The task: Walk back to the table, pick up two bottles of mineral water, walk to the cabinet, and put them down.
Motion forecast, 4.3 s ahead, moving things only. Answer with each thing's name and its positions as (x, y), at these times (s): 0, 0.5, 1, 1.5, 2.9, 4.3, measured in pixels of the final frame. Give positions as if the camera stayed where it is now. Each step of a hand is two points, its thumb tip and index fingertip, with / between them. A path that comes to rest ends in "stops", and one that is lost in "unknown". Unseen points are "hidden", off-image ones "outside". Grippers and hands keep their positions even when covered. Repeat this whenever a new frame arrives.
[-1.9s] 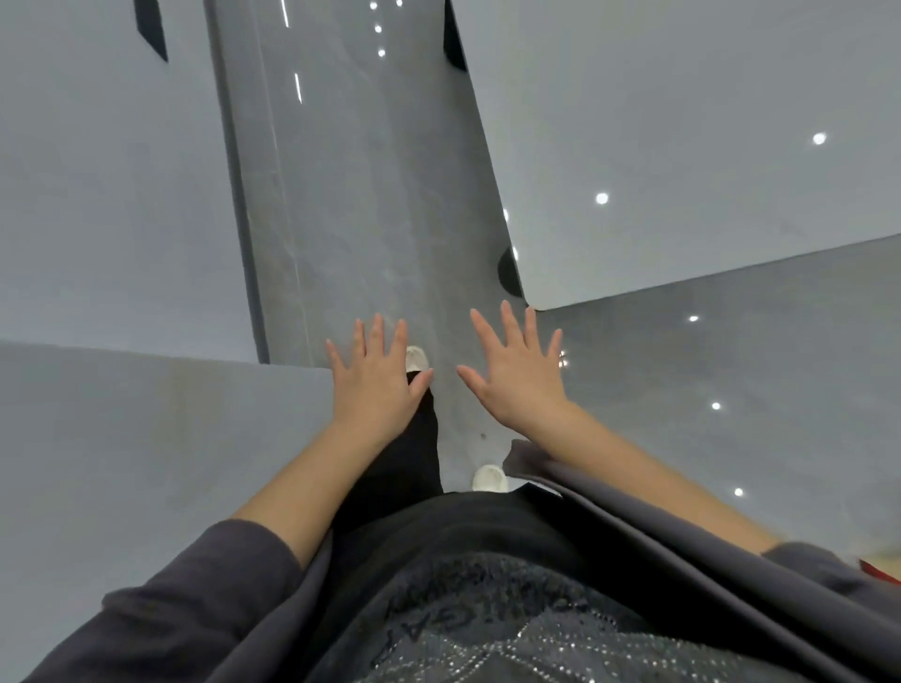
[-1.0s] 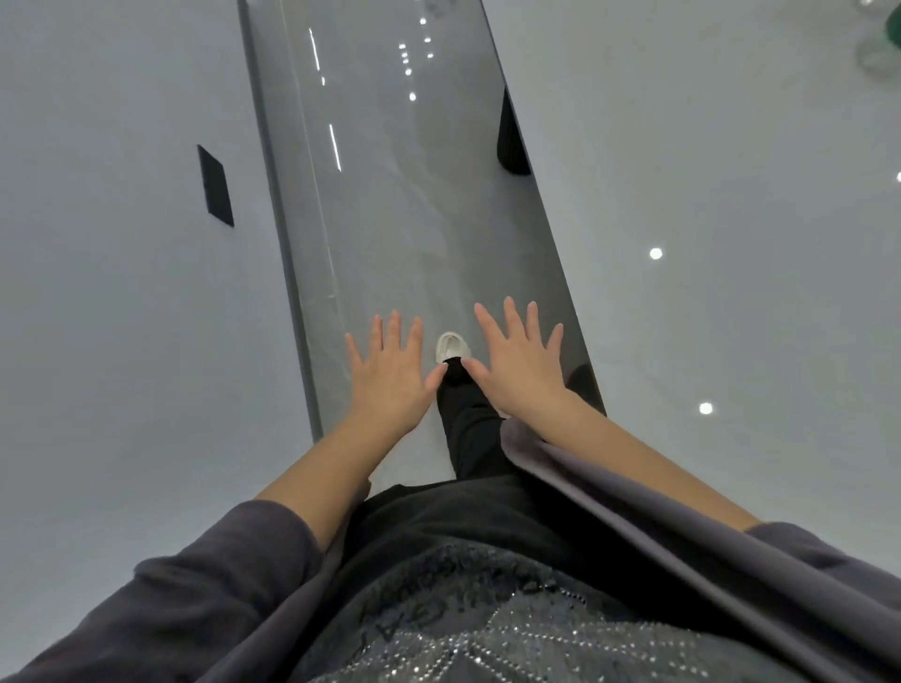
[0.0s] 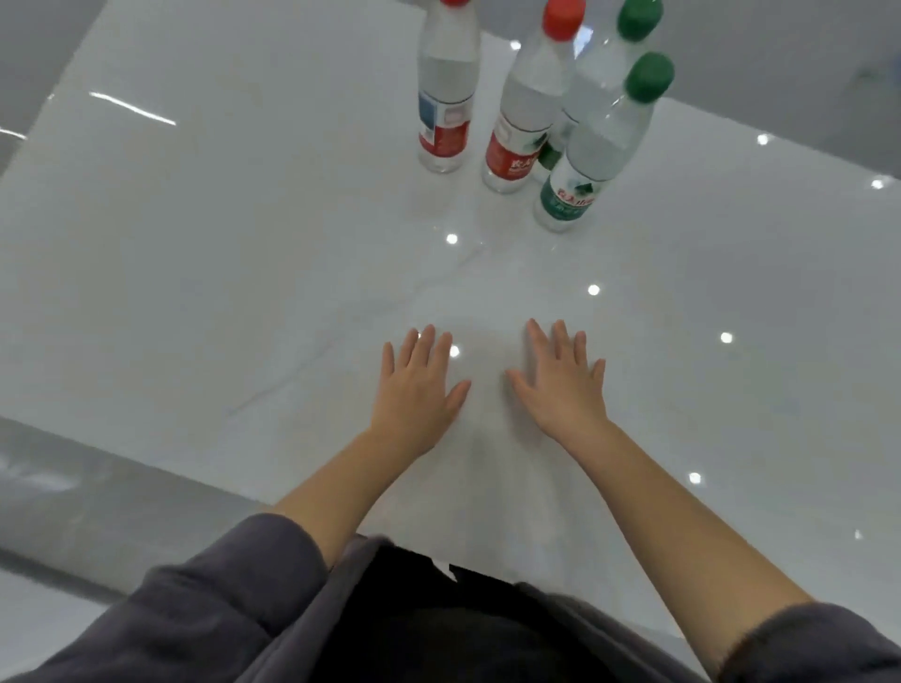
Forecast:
red-capped water bottle: (529, 104) (529, 104) (514, 172) (502, 362) hidden hidden
green-capped water bottle: (598, 148) (598, 148) (591, 216) (578, 413) hidden hidden
left hand: (463, 376)/(443, 329) (507, 201)/(481, 142) (511, 223)/(496, 177) (495, 407)/(490, 364) unknown
right hand: (513, 366)/(537, 318) (533, 212)/(585, 195) (528, 244)/(567, 232) (519, 418)/(552, 403) unknown

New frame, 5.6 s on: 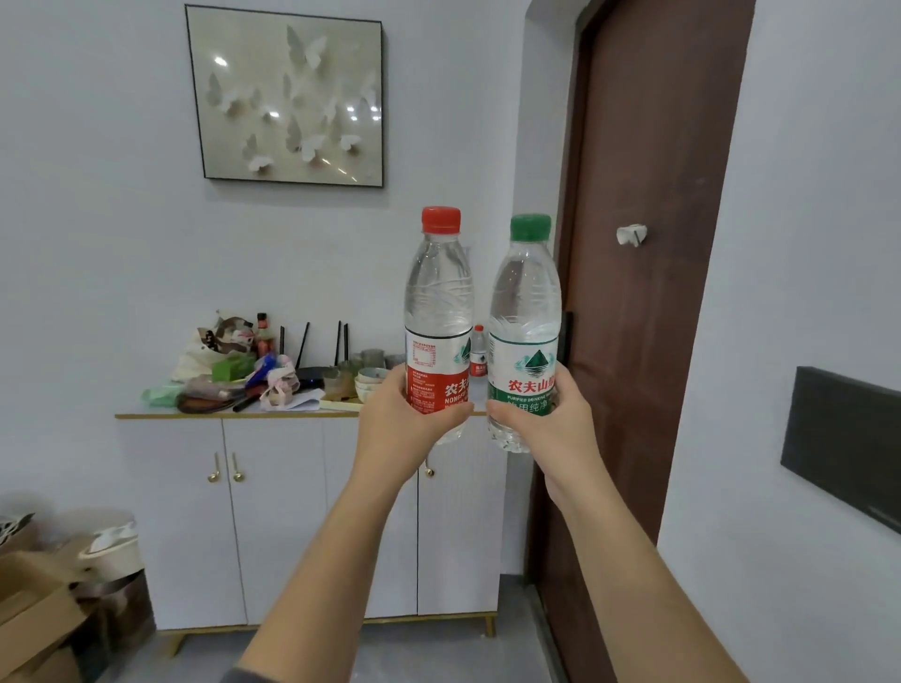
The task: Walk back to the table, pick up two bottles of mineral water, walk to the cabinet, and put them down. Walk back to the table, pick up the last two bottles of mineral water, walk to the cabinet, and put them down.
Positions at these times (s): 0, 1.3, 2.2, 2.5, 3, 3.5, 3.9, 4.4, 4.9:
red-capped water bottle: (439, 327) (458, 330) (474, 358) stops
green-capped water bottle: (524, 334) (499, 335) (500, 366) (500, 363) stops
left hand: (474, 408)/(439, 368) (470, 366)/(456, 353) (482, 387)/(473, 379) (485, 385)/(476, 376) (488, 383)/(477, 372) (487, 382)/(474, 374) (483, 383)/(473, 378) (484, 382)/(471, 377) (480, 397)/(458, 386)
right hand: (483, 407)/(515, 360) (484, 365)/(499, 345) (487, 386)/(500, 376) (487, 383)/(498, 374) (490, 383)/(492, 368) (487, 383)/(493, 375) (490, 385)/(495, 380) (488, 385)/(494, 380) (487, 400)/(492, 387)

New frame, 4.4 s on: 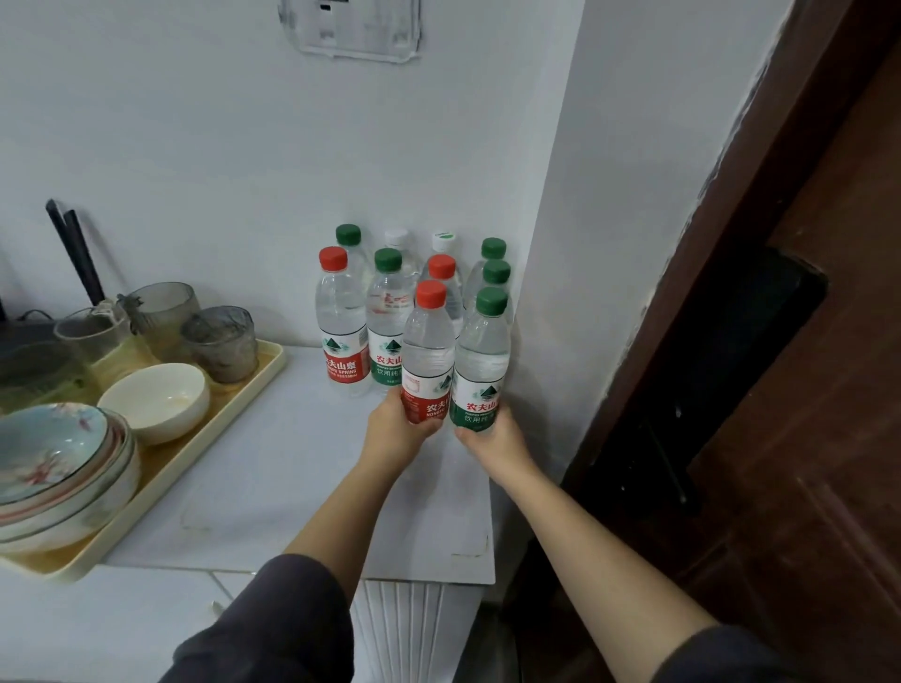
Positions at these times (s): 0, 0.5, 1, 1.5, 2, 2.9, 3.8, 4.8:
left hand: (441, 424)/(414, 395) (398, 531)/(341, 477) outside outside unknown
right hand: (453, 431)/(476, 403) (428, 517)/(458, 453) outside/(263, 631) outside unknown

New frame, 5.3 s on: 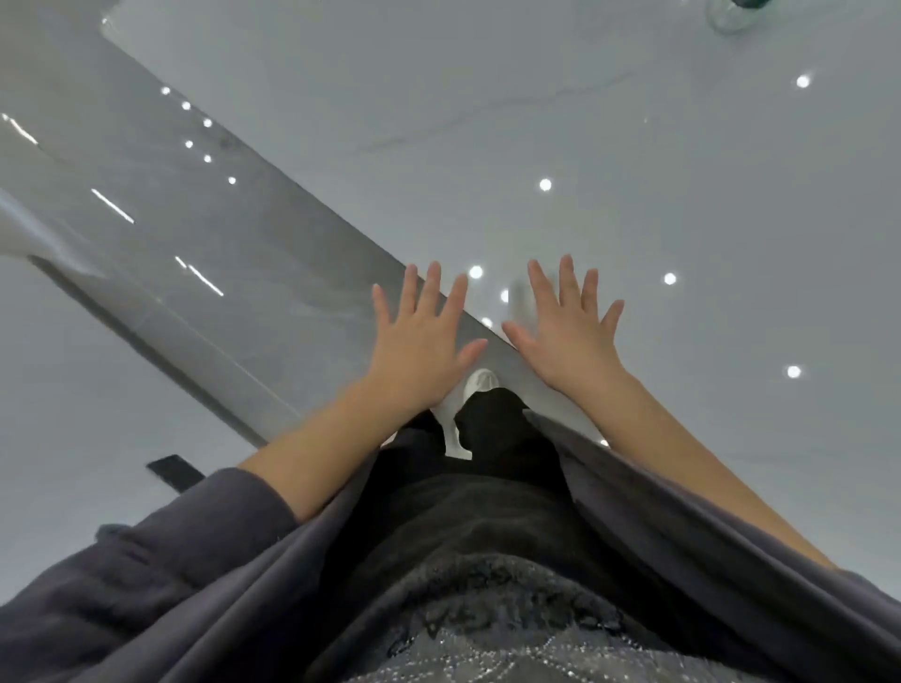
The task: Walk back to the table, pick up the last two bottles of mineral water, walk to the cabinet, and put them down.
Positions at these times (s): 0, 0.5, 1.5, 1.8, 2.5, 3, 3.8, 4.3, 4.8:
red-capped water bottle: outside outside outside (623, 167) (666, 647) outside hidden hidden hidden
green-capped water bottle: (738, 11) (738, 11) (787, 9) (698, 219) outside outside hidden hidden hidden
left hand: (483, 335)/(459, 270) (560, 165)/(553, 103) (647, 1)/outside (622, 170)/(623, 144) (577, 665)/(630, 643) outside unknown
right hand: (506, 317)/(537, 257) (610, 169)/(668, 125) (704, 1)/(757, 1) (645, 177)/(672, 189) outside outside unknown

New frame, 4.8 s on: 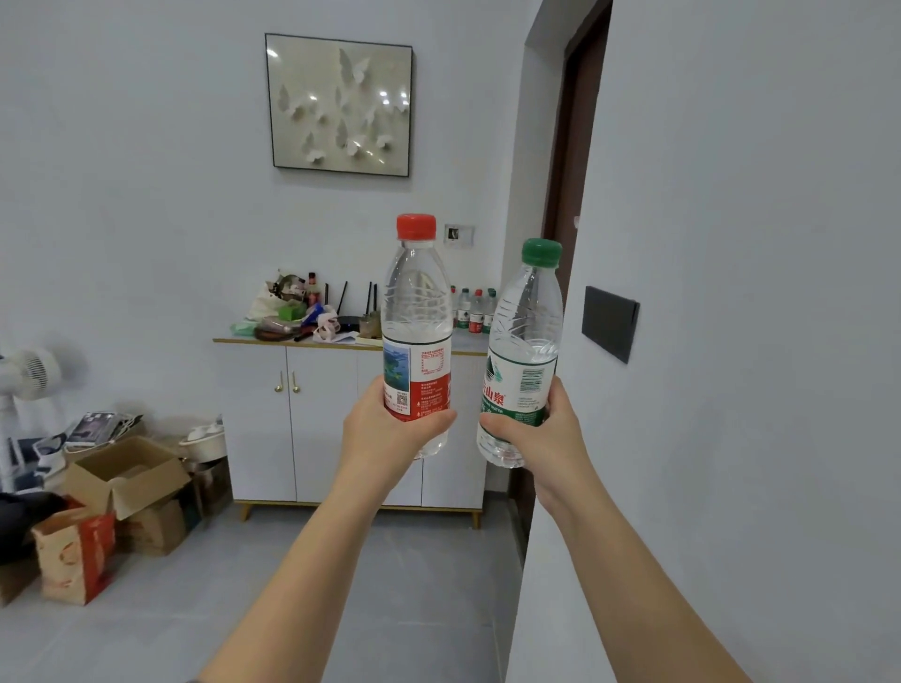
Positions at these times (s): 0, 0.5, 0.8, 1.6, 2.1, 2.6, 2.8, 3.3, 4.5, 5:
red-capped water bottle: (417, 335) (415, 302) (406, 288) (429, 280) (440, 279) (442, 293) (443, 305) (446, 318) (449, 309) (450, 311)
green-capped water bottle: (521, 355) (485, 324) (471, 308) (472, 295) (479, 290) (474, 302) (469, 311) (466, 322) stops
left hand: (455, 413)/(422, 376) (438, 354)/(418, 332) (424, 332)/(409, 314) (442, 311)/(430, 299) (452, 306)/(440, 296) (452, 317)/(444, 309) (451, 326)/(444, 320) (452, 335)/(444, 328) (457, 321)/(445, 316) (458, 322)/(447, 318)
right hand: (475, 419)/(514, 366) (453, 367)/(476, 333) (441, 340)/(462, 312) (452, 318)/(466, 297) (461, 310)/(474, 293) (460, 316)/(471, 305) (456, 324)/(468, 314) (454, 333)/(466, 325) (481, 327)/(501, 324) (477, 330)/(492, 324)

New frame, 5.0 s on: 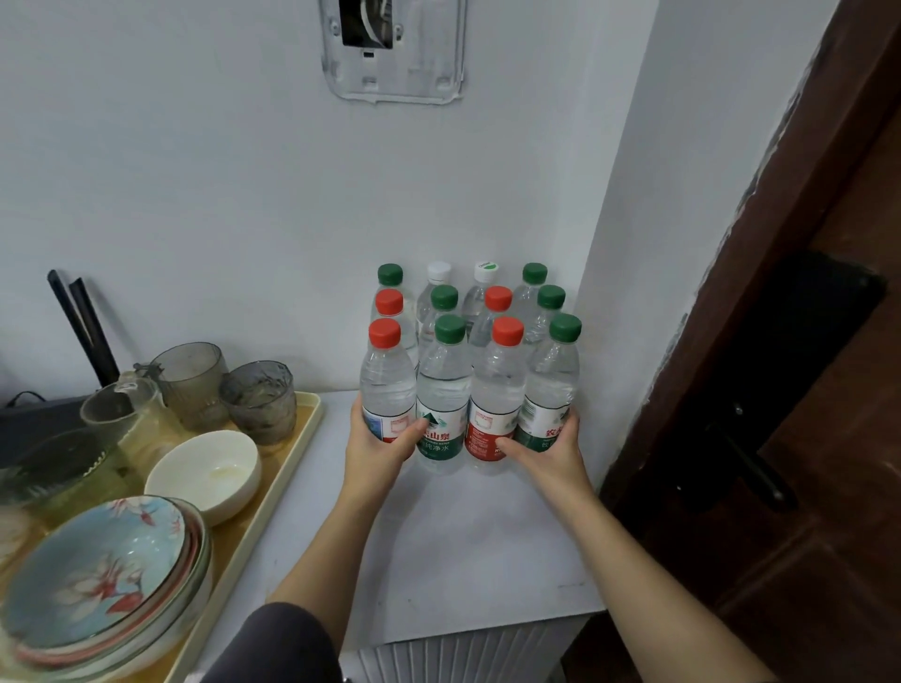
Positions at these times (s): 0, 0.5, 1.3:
green-capped water bottle: (549, 389) (550, 387) (542, 414)
red-capped water bottle: (389, 387) (390, 388) (392, 412)
left hand: (425, 424)/(385, 393) (437, 432)/(385, 390) (418, 306)/(384, 263)
right hand: (496, 444)/(544, 401) (491, 445)/(548, 400) (515, 337)/(550, 279)

